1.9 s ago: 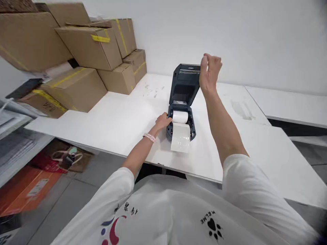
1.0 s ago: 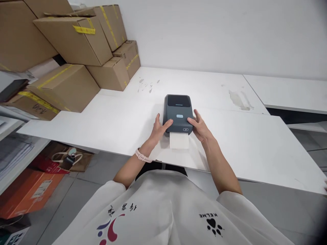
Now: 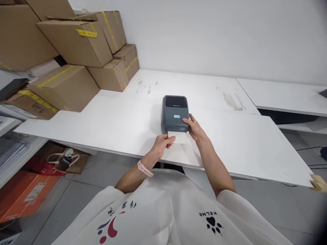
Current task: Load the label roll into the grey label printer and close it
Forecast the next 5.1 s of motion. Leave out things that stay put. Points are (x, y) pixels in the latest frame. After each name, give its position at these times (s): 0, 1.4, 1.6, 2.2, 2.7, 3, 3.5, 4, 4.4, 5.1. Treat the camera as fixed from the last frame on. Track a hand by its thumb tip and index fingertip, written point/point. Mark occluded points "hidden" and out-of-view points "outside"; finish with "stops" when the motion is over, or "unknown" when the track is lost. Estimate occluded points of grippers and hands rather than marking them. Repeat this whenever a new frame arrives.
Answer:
white label roll: (178, 137) (174, 112) (173, 112) (204, 99) (193, 103) (174, 106) (196, 100) (197, 118) (194, 106) (172, 113)
left hand: (178, 139)/(172, 143) (165, 115)/(162, 113) (164, 115)/(163, 113) unknown

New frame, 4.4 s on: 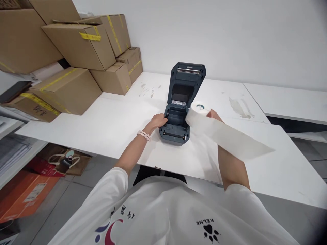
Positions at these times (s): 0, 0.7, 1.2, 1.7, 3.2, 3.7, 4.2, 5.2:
grey label printer with hinged lid: (179, 105) (180, 104) (179, 104) (179, 104) (178, 122) (177, 123) (178, 122) (180, 103)
white label roll: (199, 114) (175, 119) (176, 120) (176, 119) (174, 151) stops
left hand: (165, 121)/(164, 123) (166, 122)/(165, 125) (165, 121)/(166, 124) (167, 120)/(164, 117) (172, 126)/(170, 124) (176, 149)/(170, 153) (163, 131)/(161, 126) (166, 121)/(164, 118)
right hand: (195, 121)/(195, 110) (174, 124)/(174, 114) (172, 134)/(167, 127) (171, 138)/(169, 127) (183, 129)/(187, 118) (184, 128)/(191, 117) (179, 125)/(193, 111) (177, 105)/(182, 93)

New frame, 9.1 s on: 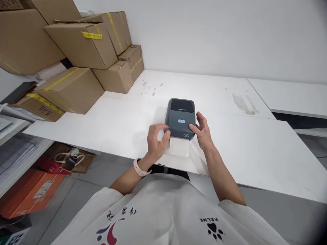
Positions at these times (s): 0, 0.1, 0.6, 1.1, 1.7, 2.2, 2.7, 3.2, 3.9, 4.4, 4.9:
grey label printer with hinged lid: (180, 119) (181, 118) (181, 119) (180, 119) (180, 118) (182, 113) (182, 102) (183, 104) (182, 105) (182, 103) (182, 103)
white label roll: (179, 147) (179, 147) (179, 147) (181, 147) (179, 117) (179, 117) (179, 117) (177, 115) (183, 98) (203, 109) (209, 123)
left hand: (170, 130)/(169, 128) (172, 123)/(165, 115) (176, 121)/(173, 117) (182, 147)/(172, 152) (164, 128)/(165, 126) (165, 112)/(167, 104) (169, 119)/(167, 115) stops
right hand: (188, 124)/(194, 113) (188, 125)/(193, 114) (188, 125)/(189, 116) (190, 124)/(195, 117) (184, 122)/(197, 108) (207, 110)/(205, 99) (183, 98)/(186, 86) (175, 122)/(170, 109) (184, 100)/(176, 87) (200, 114)/(198, 98) (204, 130)/(209, 115)

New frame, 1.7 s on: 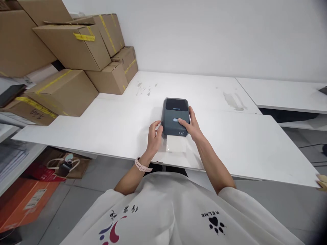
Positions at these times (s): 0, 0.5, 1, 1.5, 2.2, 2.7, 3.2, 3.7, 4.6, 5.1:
grey label printer with hinged lid: (176, 116) (177, 111) (177, 101) (178, 103) (177, 104) (176, 102) stops
white label roll: (176, 144) (176, 144) (176, 144) (172, 114) (176, 97) (196, 106) (203, 120) (186, 110) (171, 113) (176, 142)
left hand: (160, 127)/(161, 125) (161, 110)/(162, 103) (165, 118)/(163, 114) stops
right hand: (180, 119)/(191, 106) (200, 107)/(198, 97) (177, 96)/(179, 86) (171, 121)/(165, 108) (178, 99)/(171, 87) (193, 111)/(191, 96) (199, 127)/(203, 113) (182, 112)/(183, 102) (173, 128)/(168, 125) (193, 92)/(195, 84)

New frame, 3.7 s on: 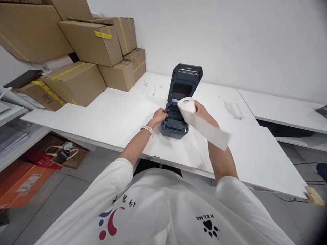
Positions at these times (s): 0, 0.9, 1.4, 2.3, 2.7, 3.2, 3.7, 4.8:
grey label printer with hinged lid: (179, 101) (179, 100) (179, 100) (179, 113) (177, 116) (177, 116) (177, 116) (180, 110)
white label roll: (188, 108) (174, 109) (175, 134) (175, 134) (175, 134) (175, 134) (175, 138) (177, 114)
left hand: (167, 116)/(166, 113) (167, 116)/(166, 114) (168, 116)/(166, 113) (161, 110)/(162, 115) (173, 119)/(172, 117) (167, 128)/(161, 126) (172, 136)/(163, 142) (164, 106)/(166, 101)
right hand: (184, 111)/(185, 103) (174, 125)/(170, 122) (196, 93)/(198, 87) (192, 116)/(189, 116) (185, 123)/(187, 117) (185, 124)/(190, 119) (185, 122)/(192, 115) (199, 110)/(199, 100)

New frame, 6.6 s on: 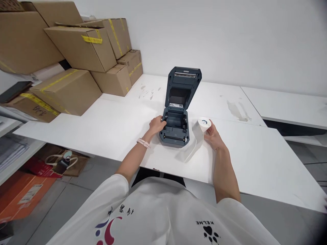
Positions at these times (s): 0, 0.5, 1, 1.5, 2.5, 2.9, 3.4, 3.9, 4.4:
grey label printer with hinged lid: (178, 107) (177, 107) (179, 105) (177, 105) (175, 123) stops
white label roll: (203, 127) (189, 122) (175, 118) (173, 120) (172, 149) stops
left hand: (163, 123)/(164, 121) (164, 123)/(165, 120) (164, 123)/(164, 120) (163, 123)/(164, 119) (156, 117)/(157, 117) (169, 128)/(167, 125) (168, 145)/(163, 142) (170, 150)/(165, 155) (163, 131)/(160, 124)

